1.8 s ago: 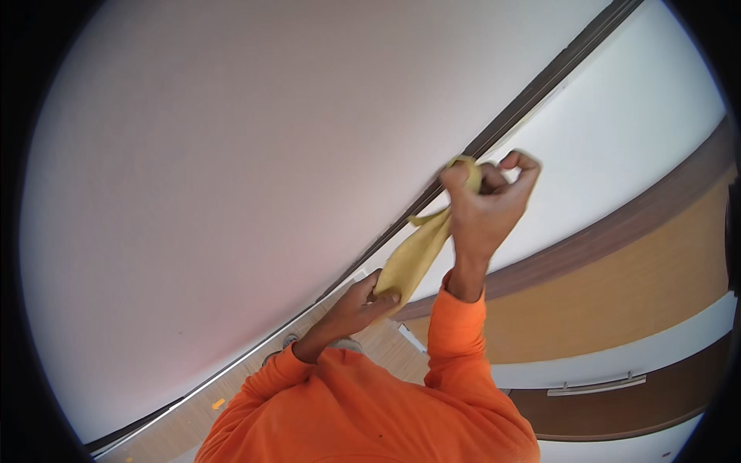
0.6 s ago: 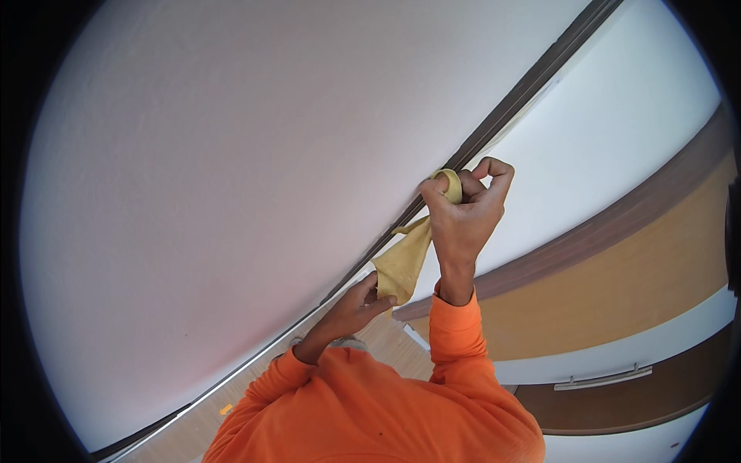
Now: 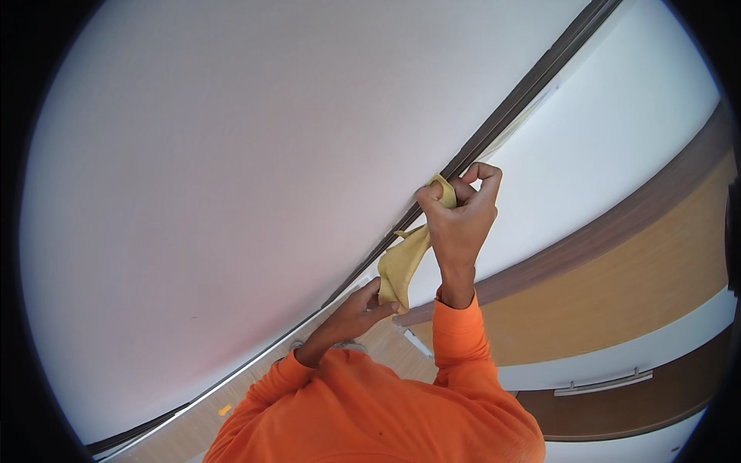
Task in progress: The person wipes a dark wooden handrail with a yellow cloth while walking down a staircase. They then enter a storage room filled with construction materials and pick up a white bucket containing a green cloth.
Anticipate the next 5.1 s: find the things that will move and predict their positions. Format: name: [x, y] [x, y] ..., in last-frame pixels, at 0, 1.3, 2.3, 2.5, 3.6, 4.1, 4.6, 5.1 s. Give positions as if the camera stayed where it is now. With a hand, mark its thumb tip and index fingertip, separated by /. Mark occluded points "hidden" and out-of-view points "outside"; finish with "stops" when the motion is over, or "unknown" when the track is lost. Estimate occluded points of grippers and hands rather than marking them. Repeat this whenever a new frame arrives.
yellow cloth: [405, 257] [377, 266] [373, 294] [374, 291] [400, 264] [387, 270] [398, 262] [379, 271]
left hand: [398, 304]/[397, 286] [376, 311]/[373, 299] [379, 323]/[375, 312] [377, 324]/[376, 315] [379, 319]/[376, 313] [380, 318]/[378, 312] [373, 319]/[373, 311] [377, 318]/[367, 300]
right hand: [433, 185]/[464, 175] [395, 208]/[431, 204] [385, 245]/[407, 244] [384, 232]/[408, 232] [422, 193]/[456, 197] [415, 205]/[444, 209] [427, 197]/[459, 197] [395, 225]/[422, 224]

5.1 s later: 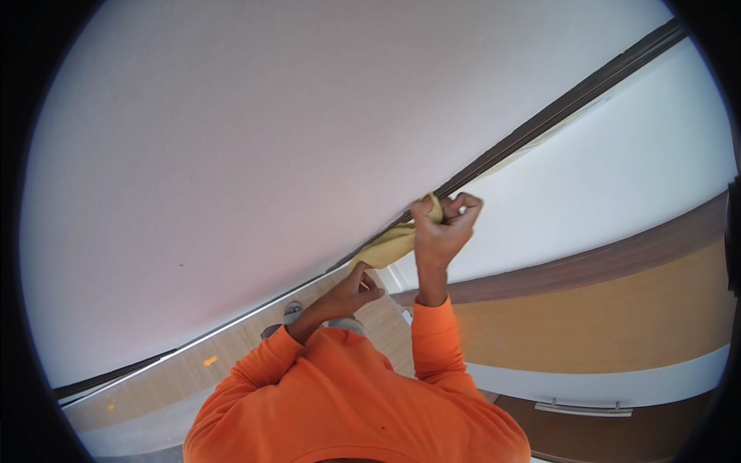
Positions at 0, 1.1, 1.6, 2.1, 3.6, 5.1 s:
yellow cloth: [394, 244] [398, 243] [407, 241] [409, 248] [400, 251] [384, 259]
left hand: [382, 292]/[374, 272] [378, 288]/[364, 263] [377, 283]/[364, 257] [376, 287]/[365, 261] stops
right hand: [421, 198]/[449, 203] [427, 194]/[458, 196] [441, 175]/[476, 179] [441, 184]/[474, 187] [427, 197]/[453, 200] [403, 205]/[429, 206]

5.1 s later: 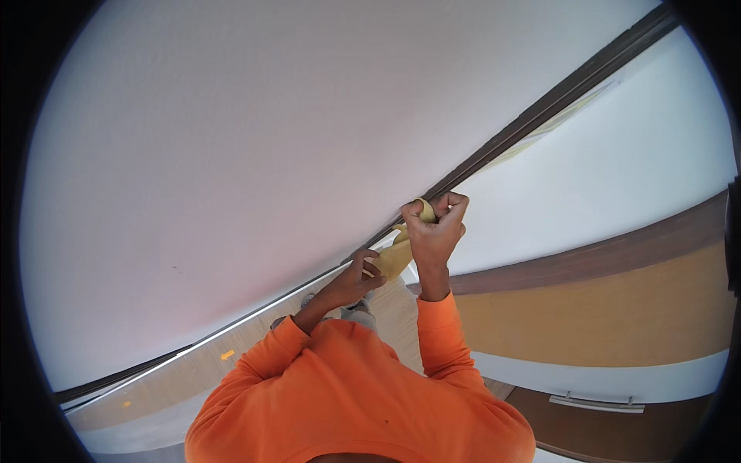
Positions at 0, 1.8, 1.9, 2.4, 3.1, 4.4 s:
right hand: [414, 201]/[440, 202] [407, 211]/[429, 215] [403, 211]/[425, 213] [401, 214]/[425, 212] [411, 215]/[433, 216] [423, 238]/[428, 224]

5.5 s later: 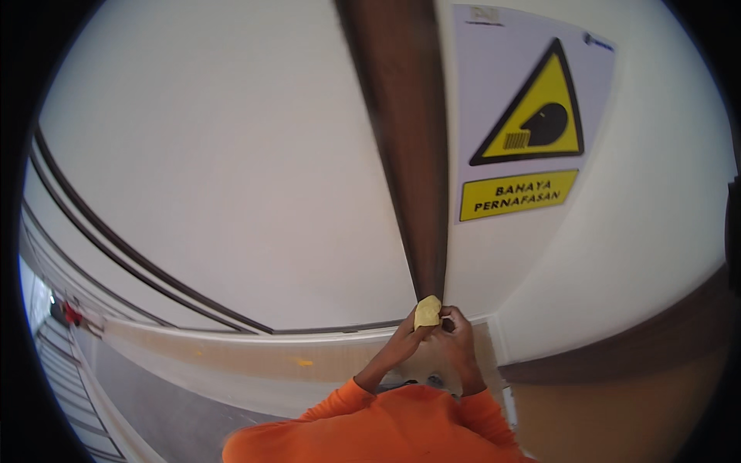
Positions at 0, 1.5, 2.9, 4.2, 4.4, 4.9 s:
yellow cloth: [427, 311] [368, 28] [404, 176] [438, 169] [441, 189] [451, 274]
left hand: [430, 326]/[430, 306] outside [417, 174]/[385, 171] [446, 168]/[433, 157] [445, 192]/[431, 183] [458, 265]/[451, 262]
right hand: [429, 327]/[434, 318] [495, 287]/[488, 292] [528, 273]/[524, 277] [497, 285]/[497, 289] [499, 284]/[498, 287] [496, 283]/[490, 275]

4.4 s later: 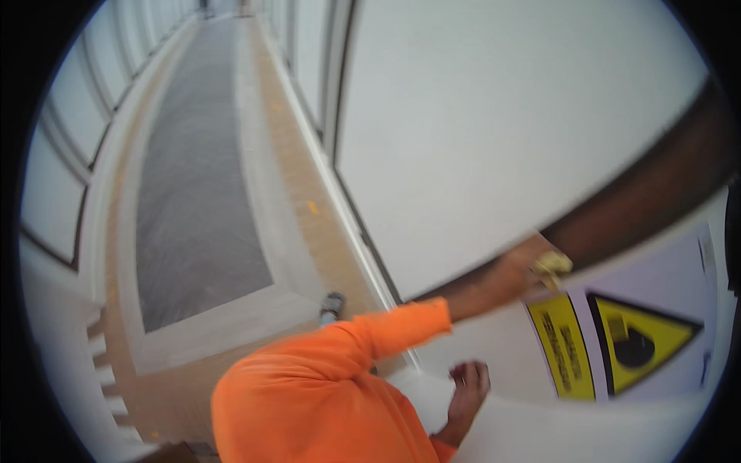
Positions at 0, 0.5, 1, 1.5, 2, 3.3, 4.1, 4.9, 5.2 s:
yellow cloth: [551, 267] [464, 312] [448, 318] [445, 324] [458, 288] [485, 280] [488, 271] [503, 257] [492, 262]
left hand: [549, 273]/[554, 255] [476, 316]/[475, 308] [445, 318]/[449, 312] [407, 331]/[426, 324] [406, 286]/[433, 281] [418, 285]/[435, 290] [415, 277]/[428, 280] [406, 274]/[418, 279] [405, 275]/[417, 280]
right hand: [470, 364]/[466, 365] [471, 361]/[475, 352] [483, 333]/[482, 328] [512, 321]/[510, 310] [523, 293]/[530, 292] [548, 272]/[551, 279] [546, 267]/[548, 275] [558, 250]/[557, 261] [534, 266]/[534, 275]

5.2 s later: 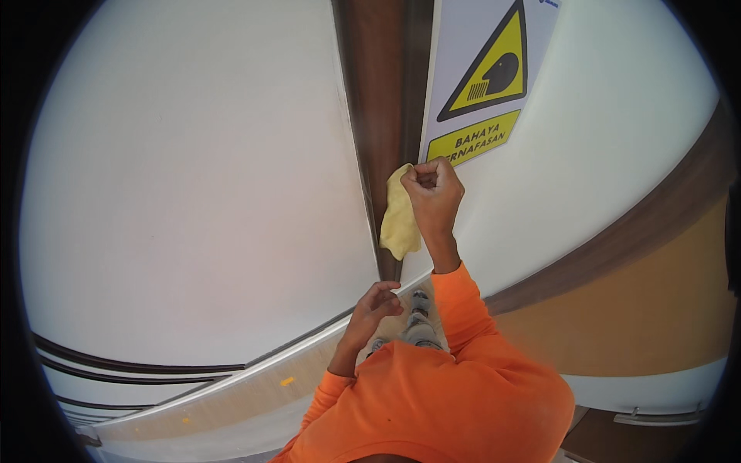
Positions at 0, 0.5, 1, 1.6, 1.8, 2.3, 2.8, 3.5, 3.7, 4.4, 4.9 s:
yellow cloth: [399, 214] [396, 221] [403, 202] [403, 234] [394, 275] [399, 250] [408, 167] [377, 202] [394, 206] [411, 201] [393, 278]
left hand: [397, 301]/[398, 287] [396, 299]/[398, 285] [381, 293]/[383, 280] [400, 293]/[393, 258] [407, 293]/[391, 250] [403, 289]/[368, 253] [396, 307]/[392, 286] [382, 317]/[382, 302] [359, 322]/[358, 311] [358, 320]/[357, 310] [353, 329]/[351, 321]
right hand: [407, 165]/[420, 167] [409, 163]/[420, 164] [418, 147]/[430, 145] [441, 189]/[449, 166] [400, 251]/[406, 234] [414, 240]/[404, 224] [411, 163]/[406, 140] [373, 196]/[368, 173] [385, 196]/[380, 179] [398, 194]/[393, 180] [392, 278]/[385, 268]

